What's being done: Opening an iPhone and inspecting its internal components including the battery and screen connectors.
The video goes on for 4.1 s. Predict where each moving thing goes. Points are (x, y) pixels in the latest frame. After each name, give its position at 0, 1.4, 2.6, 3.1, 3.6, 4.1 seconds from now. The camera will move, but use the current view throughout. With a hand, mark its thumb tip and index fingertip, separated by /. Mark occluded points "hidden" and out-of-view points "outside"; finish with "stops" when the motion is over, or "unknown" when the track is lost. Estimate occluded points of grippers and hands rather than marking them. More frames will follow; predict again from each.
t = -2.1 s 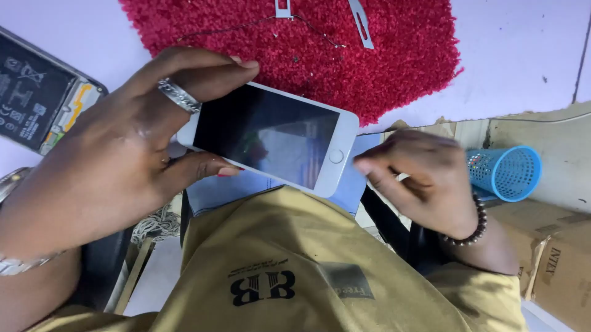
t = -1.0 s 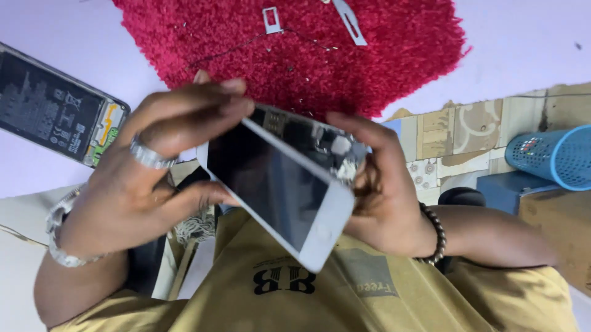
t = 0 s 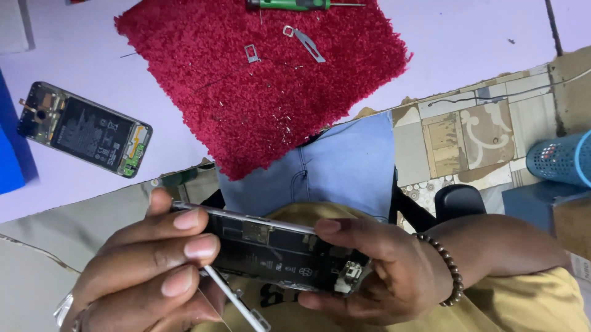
white iPhone: (268, 254) (274, 186) (298, 124) (261, 166) (246, 188) (255, 192)
left hand: (223, 297)/(182, 271) (243, 222)/(219, 150) (188, 162)/(196, 148) (175, 207)/(192, 115) (173, 242)/(175, 162) (191, 252)/(188, 165)
right hand: (313, 300)/(338, 226) (314, 227)/(319, 133) (328, 183)/(340, 90) (298, 204)/(312, 125) (298, 203)/(306, 154) (301, 207)/(288, 185)

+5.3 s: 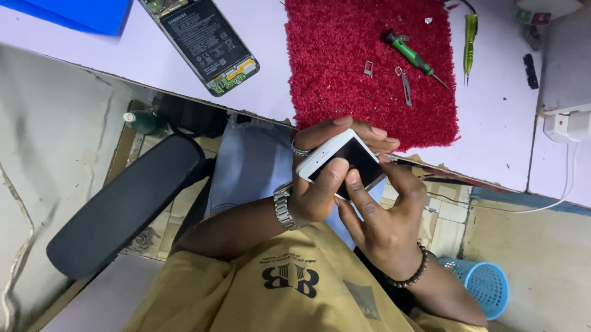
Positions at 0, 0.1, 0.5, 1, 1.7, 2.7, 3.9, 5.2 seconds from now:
white iPhone: (344, 166) (343, 166) (340, 167) (324, 133) (355, 159) (366, 155) (371, 165) (346, 147)
left hand: (339, 165)/(345, 125) (334, 165)/(342, 126) (312, 162)/(321, 127) (301, 91)/(313, 59) (339, 113)/(359, 96) (352, 112)/(367, 99) (361, 123)/(380, 112) (331, 117)/(328, 89)
right hand: (339, 197)/(354, 174) (338, 197)/(353, 175) (334, 190)/(340, 177) (404, 187)/(409, 150) (390, 192)/(389, 191) (378, 202)/(378, 209) (386, 219)/(401, 223) (370, 182)/(362, 189)

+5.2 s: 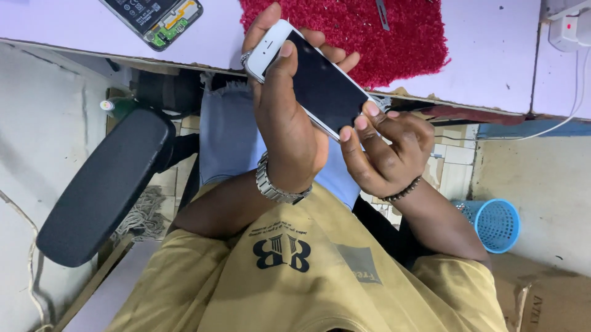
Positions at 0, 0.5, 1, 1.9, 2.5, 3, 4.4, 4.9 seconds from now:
white iPhone: (316, 85) (335, 70) (312, 84) (323, 112) (330, 102) (321, 84) (330, 52) (297, 71)
left hand: (289, 47)/(282, 15) (323, 49)/(350, 21) (331, 104)/(323, 77) (341, 124)/(321, 102) (343, 117)/(325, 95) (334, 107)/(317, 76) (334, 76)/outside (202, 28)/outside
right hand: (352, 123)/(343, 132) (349, 129)/(344, 135) (353, 128)/(331, 126) (368, 139)/(384, 128) (371, 124)/(385, 116) (356, 135)/(384, 102) (379, 93)/(371, 100) (363, 107)/(359, 85)

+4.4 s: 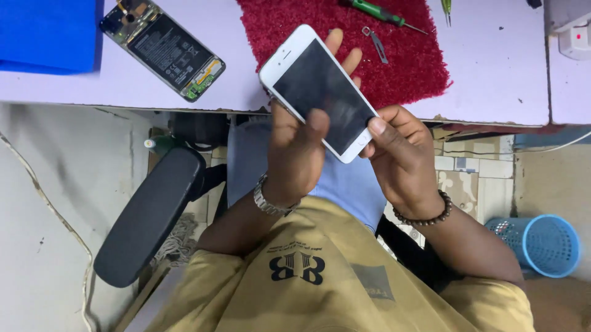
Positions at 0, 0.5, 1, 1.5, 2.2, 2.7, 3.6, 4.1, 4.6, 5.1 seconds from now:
white iPhone: (322, 94) (296, 112) (319, 118) (324, 118) (337, 118) (348, 119) (355, 133) (351, 120) (352, 123) (363, 115)
left hand: (317, 120)/(322, 42) (217, 89)/(263, 63) (239, 110)/(275, 81) (247, 109)/(284, 82) (282, 114)/(310, 93) (303, 122)/(332, 104) (323, 159)/(327, 119) (334, 143)/(338, 146) (350, 153)/(339, 152) (326, 179)/(307, 106)
right hand: (374, 123)/(368, 128) (359, 136)/(356, 116) (351, 151)/(360, 140) (359, 147)/(359, 143) (346, 146)/(351, 136) (353, 142)/(353, 137) (358, 166)/(360, 154) (364, 154)/(364, 146) (369, 159)/(366, 150) (392, 161)/(392, 167)

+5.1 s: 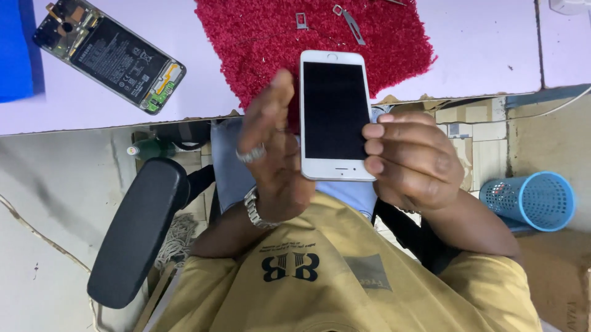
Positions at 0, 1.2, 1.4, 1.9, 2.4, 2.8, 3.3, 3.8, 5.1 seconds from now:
white iPhone: (336, 113) (329, 100) (322, 104) (342, 140) (369, 179) (354, 189) (363, 184) (366, 192) (367, 132)
left hand: (302, 191)/(270, 114) (279, 139)/(294, 69) (309, 123)/(303, 73) (323, 158)/(335, 130) (337, 186)/(360, 170) (335, 178)/(361, 174) (334, 181)/(353, 176) (337, 188)/(346, 176) (346, 161)/(349, 120)
right hand: (373, 160)/(373, 166) (365, 165)/(364, 173) (341, 166)/(345, 169) (388, 171)/(397, 167) (355, 207)/(392, 155) (351, 217)/(352, 185) (365, 205)/(361, 187) (370, 215)/(365, 197) (407, 105)/(390, 91)

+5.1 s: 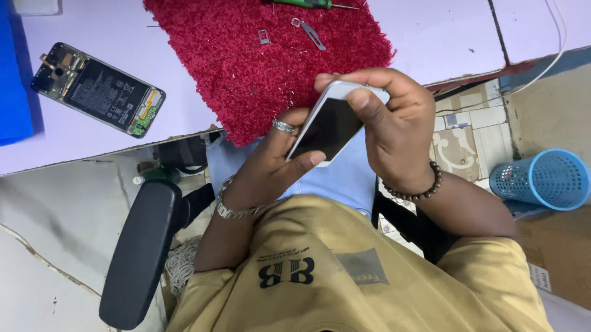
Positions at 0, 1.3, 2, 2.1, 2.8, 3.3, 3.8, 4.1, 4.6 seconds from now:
white iPhone: (332, 124) (298, 134) (294, 132) (294, 132) (313, 141) (302, 129) stops
left hand: (320, 155)/(320, 118) (267, 142)/(254, 147) (294, 115)/(299, 117) (295, 118)/(299, 117) (295, 137)/(298, 131) (303, 144)/(306, 141) stops
right hand: (354, 93)/(343, 83) (334, 146)/(336, 129) (335, 114)/(309, 116) (348, 118)/(309, 119) (337, 138)/(324, 129) (331, 142)/(315, 126) stops

